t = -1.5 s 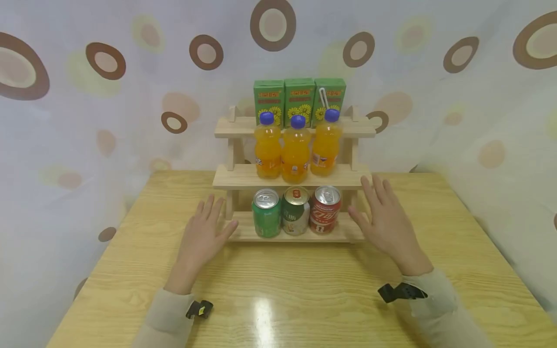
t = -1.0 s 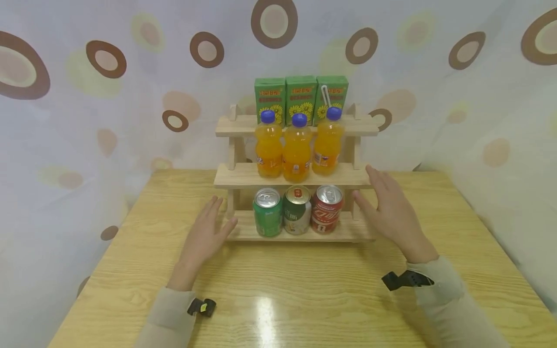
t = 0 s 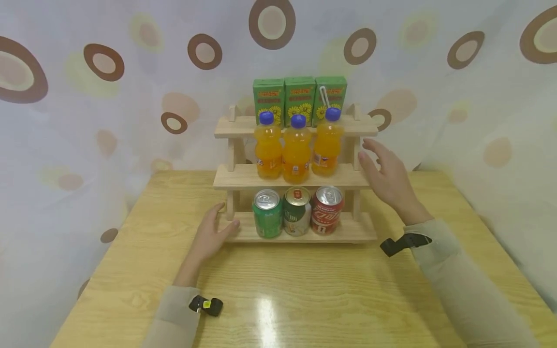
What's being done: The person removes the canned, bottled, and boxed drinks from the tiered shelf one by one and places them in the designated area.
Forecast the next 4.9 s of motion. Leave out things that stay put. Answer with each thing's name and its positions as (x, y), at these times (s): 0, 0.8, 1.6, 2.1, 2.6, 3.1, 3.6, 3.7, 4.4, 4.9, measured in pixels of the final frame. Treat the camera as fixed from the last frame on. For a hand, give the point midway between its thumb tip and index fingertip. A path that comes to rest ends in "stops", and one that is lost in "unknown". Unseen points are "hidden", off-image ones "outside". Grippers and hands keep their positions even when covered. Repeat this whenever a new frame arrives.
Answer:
green drink carton: (330, 100) (330, 100) (330, 100) (330, 100) (330, 99) (332, 100) (341, 100) (344, 100) (374, 105) (394, 111)
right hand: (364, 147) (362, 121) unknown

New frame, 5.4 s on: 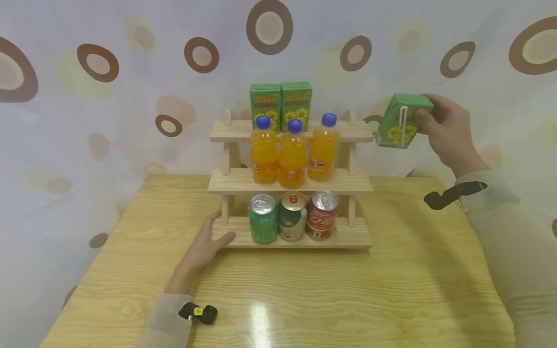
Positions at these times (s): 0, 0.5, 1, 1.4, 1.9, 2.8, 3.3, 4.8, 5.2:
green drink carton: (403, 121) (404, 130) (392, 143) (383, 154) (374, 164) (369, 173) stops
right hand: (416, 108) (416, 119) (405, 132) (395, 142) (383, 154) (376, 165) (376, 167) (385, 168) (389, 167)

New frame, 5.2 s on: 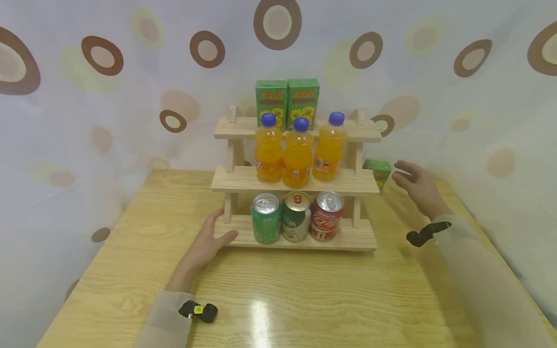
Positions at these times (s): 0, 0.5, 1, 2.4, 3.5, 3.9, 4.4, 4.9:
right hand: (397, 168) (397, 170) (399, 168) (382, 138) (359, 112) (353, 106) (344, 98) (339, 93)

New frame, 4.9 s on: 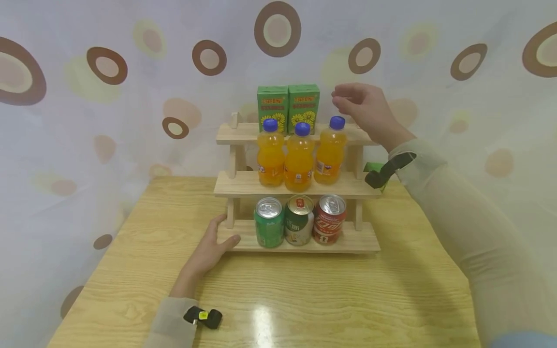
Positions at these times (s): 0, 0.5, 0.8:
right hand: (338, 97) (327, 94) (324, 91)

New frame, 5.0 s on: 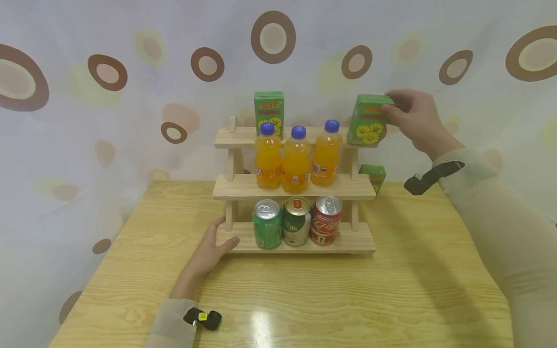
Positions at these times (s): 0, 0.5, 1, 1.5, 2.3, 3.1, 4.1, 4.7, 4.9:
green drink carton: (369, 120) (387, 126) (401, 130) (408, 141) (413, 161) (411, 173) (404, 178) (399, 180) (397, 180)
right hand: (382, 106) (399, 112) (413, 117) (422, 127) (427, 148) (426, 160) (416, 166) (411, 168) (409, 169)

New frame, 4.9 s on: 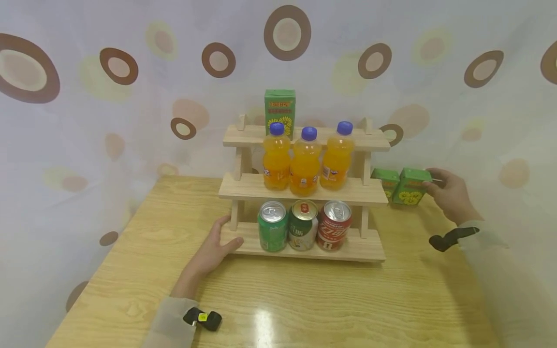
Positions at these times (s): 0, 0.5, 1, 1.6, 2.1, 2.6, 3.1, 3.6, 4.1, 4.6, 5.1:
right hand: (424, 175) (422, 176) (420, 178) (419, 180) (423, 179) (430, 179) (427, 176) (420, 170) (410, 162) (398, 155) (387, 147)

